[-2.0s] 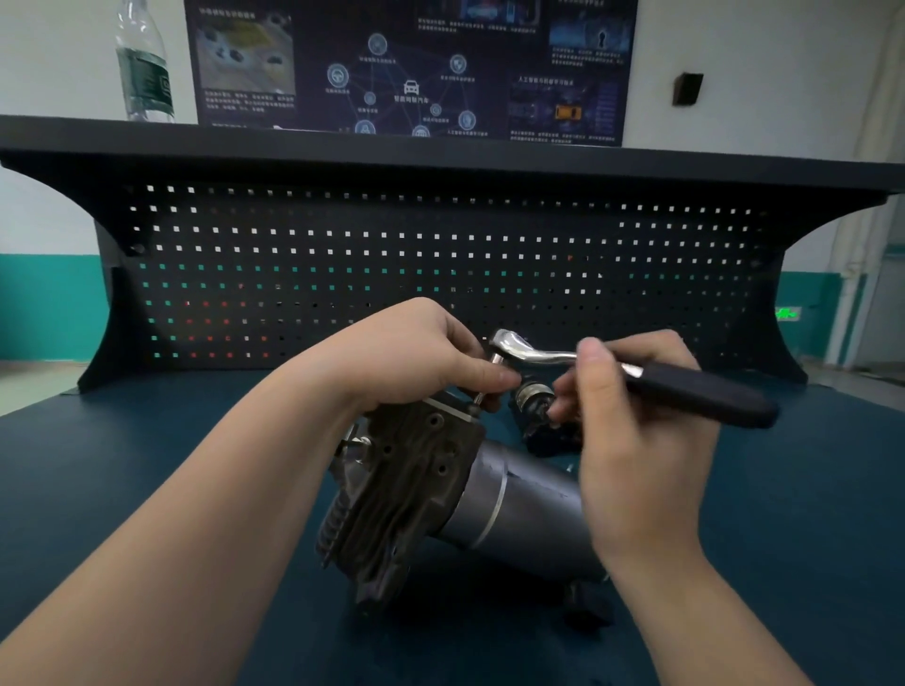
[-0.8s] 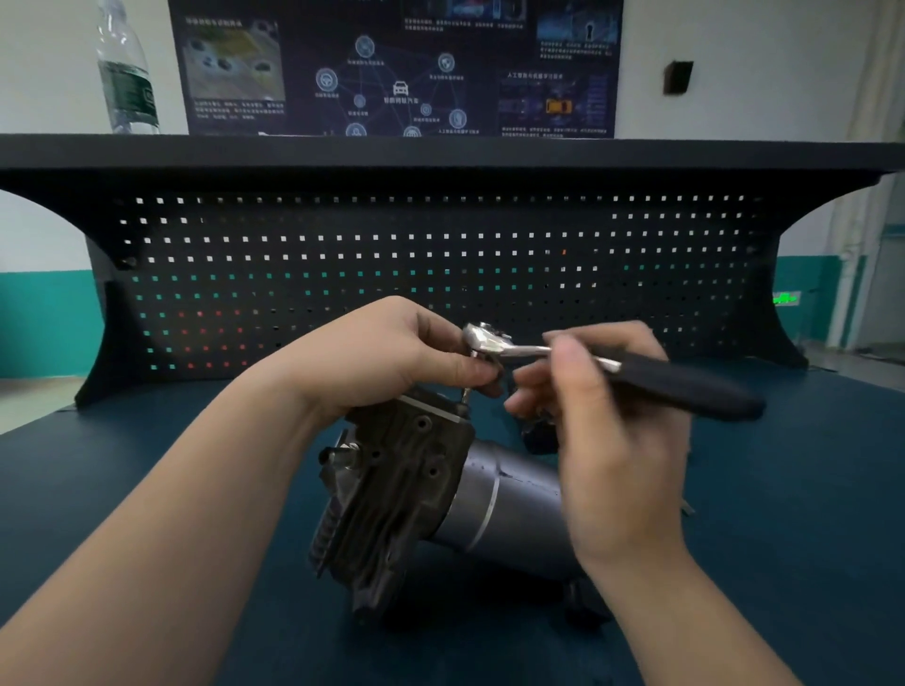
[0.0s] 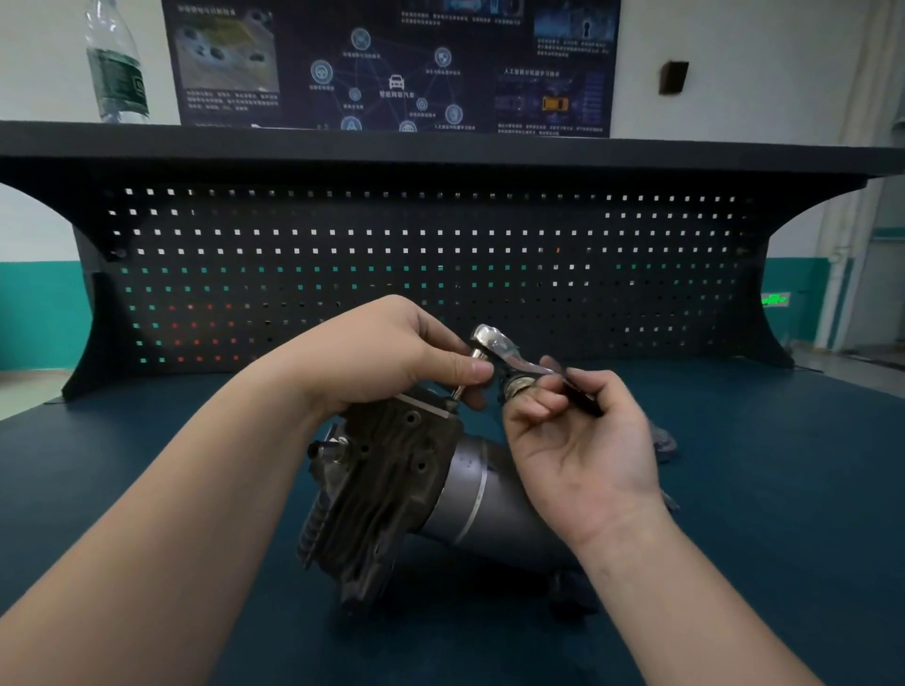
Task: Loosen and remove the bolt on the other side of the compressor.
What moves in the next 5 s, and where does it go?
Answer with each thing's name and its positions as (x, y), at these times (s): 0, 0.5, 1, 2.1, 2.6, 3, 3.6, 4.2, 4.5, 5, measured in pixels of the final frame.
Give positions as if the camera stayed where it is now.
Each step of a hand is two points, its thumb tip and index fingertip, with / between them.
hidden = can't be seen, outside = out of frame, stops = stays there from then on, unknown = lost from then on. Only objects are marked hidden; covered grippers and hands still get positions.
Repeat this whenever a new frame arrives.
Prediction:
ratchet wrench with black handle: (552, 378) (552, 380) (566, 368) (558, 376) (568, 360) (606, 385) (599, 355) (598, 353) (572, 361) (588, 347)
small steel bolt: (452, 406) (453, 405) (450, 405) (451, 403) (449, 404) (437, 402) (435, 399) (443, 399) (450, 402) (441, 404)
left hand: (504, 368)/(490, 391) (497, 362)/(493, 384) (493, 355)/(494, 387) (492, 356)/(490, 384) (490, 356)/(491, 378) (496, 361)/(491, 376) (500, 359)/(490, 379) (500, 361)/(491, 379) (494, 358)/(493, 380) (493, 358)/(493, 380)
right hand: (562, 367)/(549, 360) (565, 369)/(556, 366) (575, 354)/(555, 350) (565, 365)/(544, 357) (569, 346)/(585, 358) (560, 323)/(576, 371) (561, 306)/(564, 358) (552, 322)/(569, 361) (555, 349)/(566, 361) (538, 269)/(552, 350)

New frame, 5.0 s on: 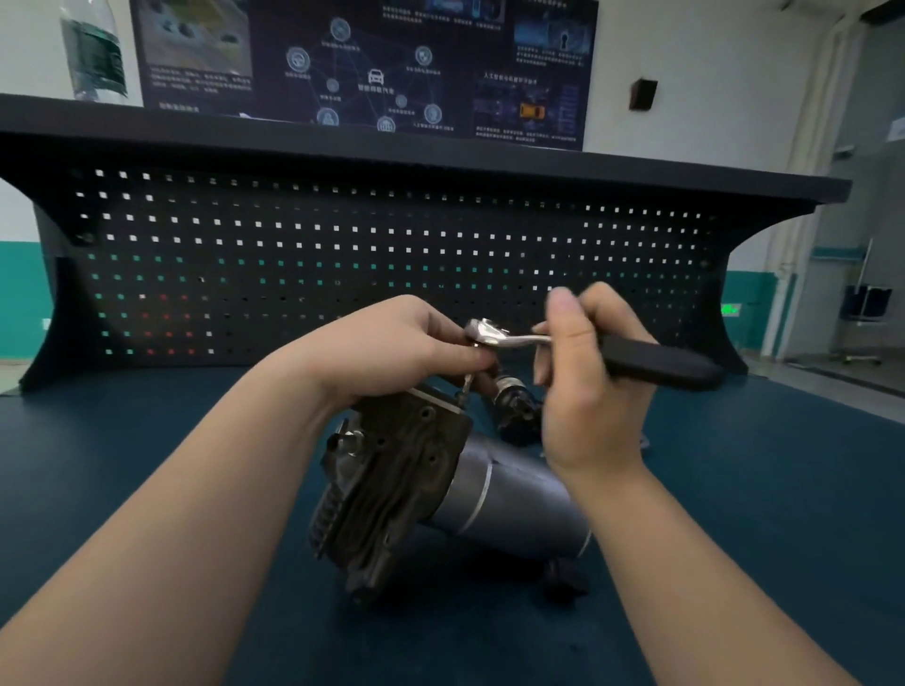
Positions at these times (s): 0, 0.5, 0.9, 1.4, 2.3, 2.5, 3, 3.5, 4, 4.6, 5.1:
ratchet wrench with black handle: (597, 351) (551, 369) (582, 379) (570, 363) (605, 376) (610, 377) (608, 365) (557, 366) (562, 362) (586, 346) (603, 354)
left hand: (502, 359)/(500, 379) (512, 357)/(493, 383) (511, 366)/(500, 378) (507, 360)/(492, 383) (509, 365)/(495, 376) (521, 369)/(510, 361) (514, 362)/(493, 360) (519, 363)/(501, 374) (512, 360)/(498, 366) (513, 352)/(490, 374) (513, 357)/(497, 363)
right hand: (554, 278)/(562, 353) (565, 351)/(572, 368) (536, 340)/(556, 366) (572, 344)/(568, 358) (566, 329)/(562, 361) (569, 333)/(563, 366) (580, 326)/(568, 357) (549, 351)/(541, 350) (554, 354)/(547, 354) (565, 323)/(570, 347) (564, 316)/(554, 349)

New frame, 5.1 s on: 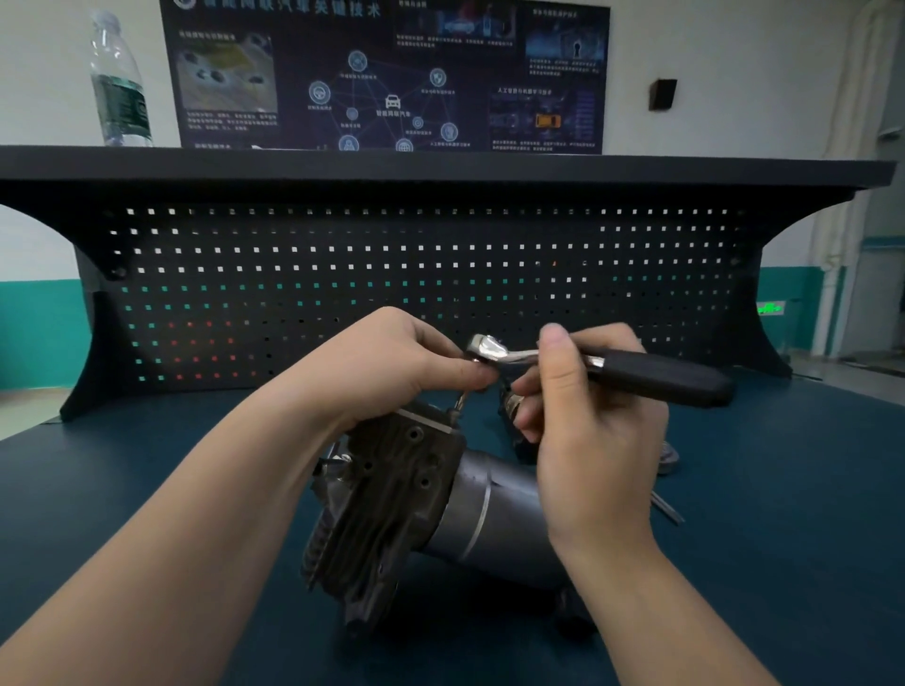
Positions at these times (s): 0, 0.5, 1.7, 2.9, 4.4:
ratchet wrench with black handle: (597, 365) (552, 373) (551, 376) (598, 366) (578, 409)
left hand: (507, 371)/(492, 378) (510, 371)/(492, 389) (510, 379)/(477, 391) (476, 423)/(468, 422) (495, 337)/(484, 389)
right hand: (552, 325)/(542, 362) (549, 357)/(539, 363) (555, 361)/(542, 359) (573, 336)/(560, 361) (492, 365)/(495, 371)

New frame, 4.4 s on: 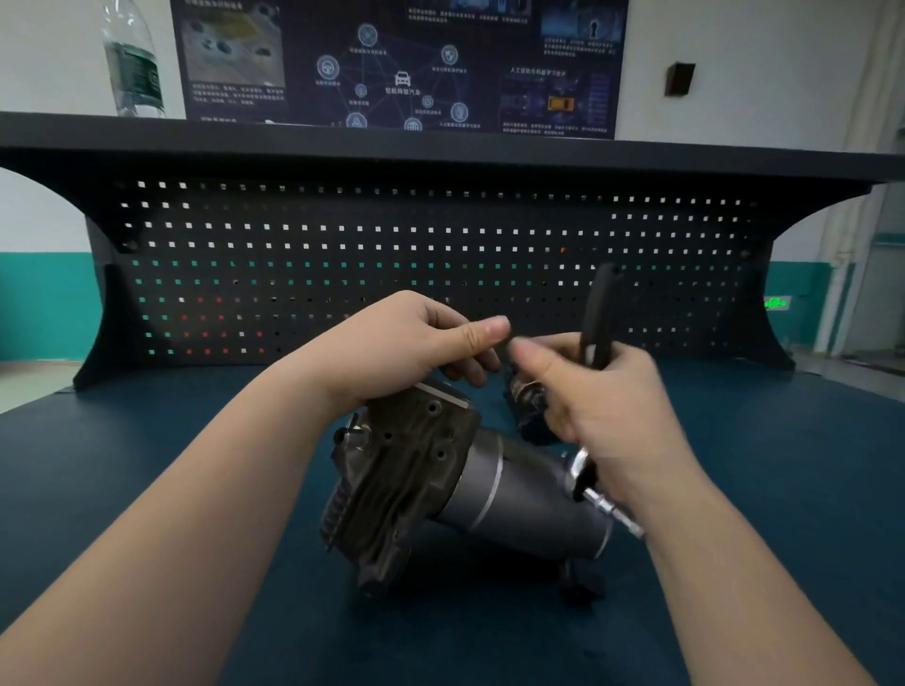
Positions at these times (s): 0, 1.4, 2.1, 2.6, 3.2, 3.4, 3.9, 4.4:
ratchet wrench with black handle: (591, 389) (702, 423) (589, 354) (574, 329) (574, 326) (545, 305) (523, 286) (530, 296)
grey metal compressor: (445, 484) (430, 519) (477, 584) (451, 524) (452, 522) (449, 520) stops
left hand: (514, 316)/(500, 367) (473, 386)/(449, 412) (485, 345)/(453, 406) (518, 448)/(500, 413) (465, 329)/(502, 374) (468, 321)/(503, 372) (482, 334)/(505, 353) (482, 321)/(517, 343)
right hand: (509, 344)/(510, 351) (690, 376)/(680, 392) (597, 315)/(573, 337) (562, 318)/(564, 320) (563, 313)/(571, 319) (535, 301)/(542, 301) (523, 282)/(534, 287) (525, 295)/(538, 299)

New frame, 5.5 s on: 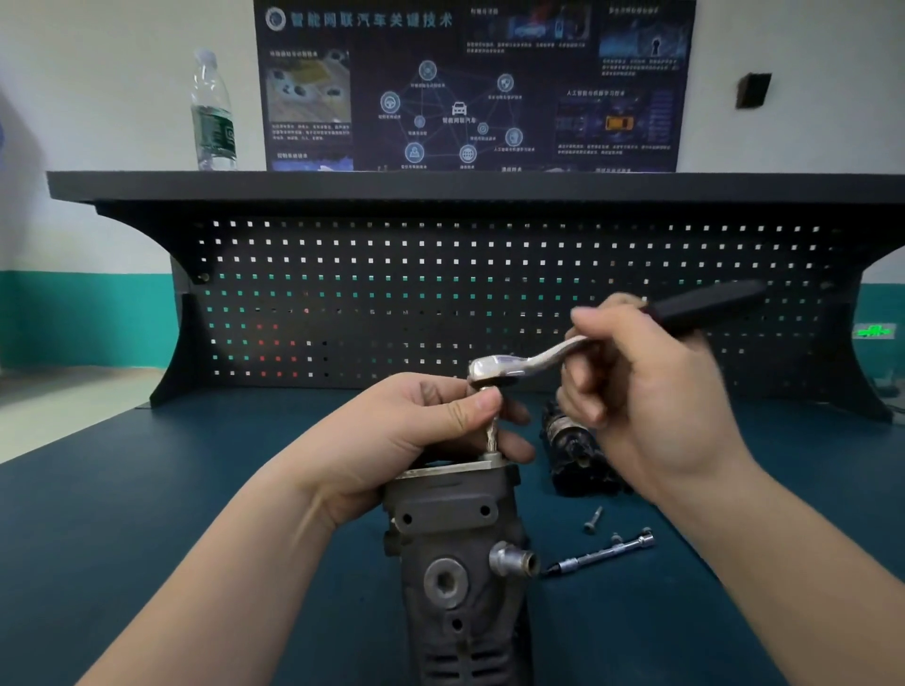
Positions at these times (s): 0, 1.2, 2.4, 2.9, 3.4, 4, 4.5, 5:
ratchet wrench with black handle: (608, 332) (623, 313) (578, 354) (575, 348) (636, 312) (651, 322) (631, 329) (556, 367)
small steel bolt: (492, 457) (509, 464) (498, 456) (503, 460) (502, 470) (512, 470) (508, 463) (502, 456)
left hand: (505, 393)/(537, 420) (530, 420)/(538, 430) (519, 421)/(526, 443) (511, 416)/(535, 432) (507, 407)/(552, 411) (516, 414)/(546, 427) (537, 430)/(540, 440) (511, 410)/(529, 439)
right hand: (565, 315)/(600, 354) (548, 279)/(583, 347) (560, 328)/(576, 368) (569, 328)/(574, 356) (547, 310)/(577, 342) (556, 318)/(587, 355) (578, 320)/(600, 362) (561, 350)/(565, 369)

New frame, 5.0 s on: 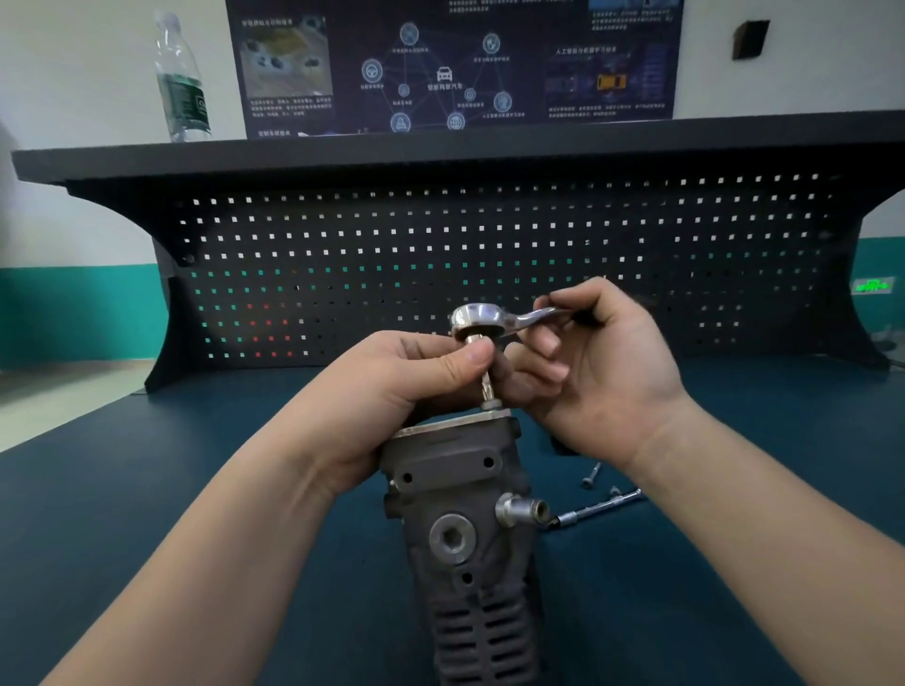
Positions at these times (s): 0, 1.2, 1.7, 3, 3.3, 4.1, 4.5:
ratchet wrench with black handle: (544, 314) (559, 250) (542, 326) (555, 302) (603, 252) (594, 236) (557, 312)
left hand: (496, 354)/(517, 385) (496, 351)/(529, 368) (512, 364)/(521, 378) (504, 353)/(527, 377) (500, 355)/(524, 387) (510, 361)/(529, 365) (504, 350)/(521, 380)
right hand: (550, 296)/(553, 314) (506, 249)/(514, 277) (546, 311)/(551, 327) (555, 284)/(551, 299) (531, 231)/(536, 296) (531, 245)/(536, 291) (559, 296)/(548, 314)

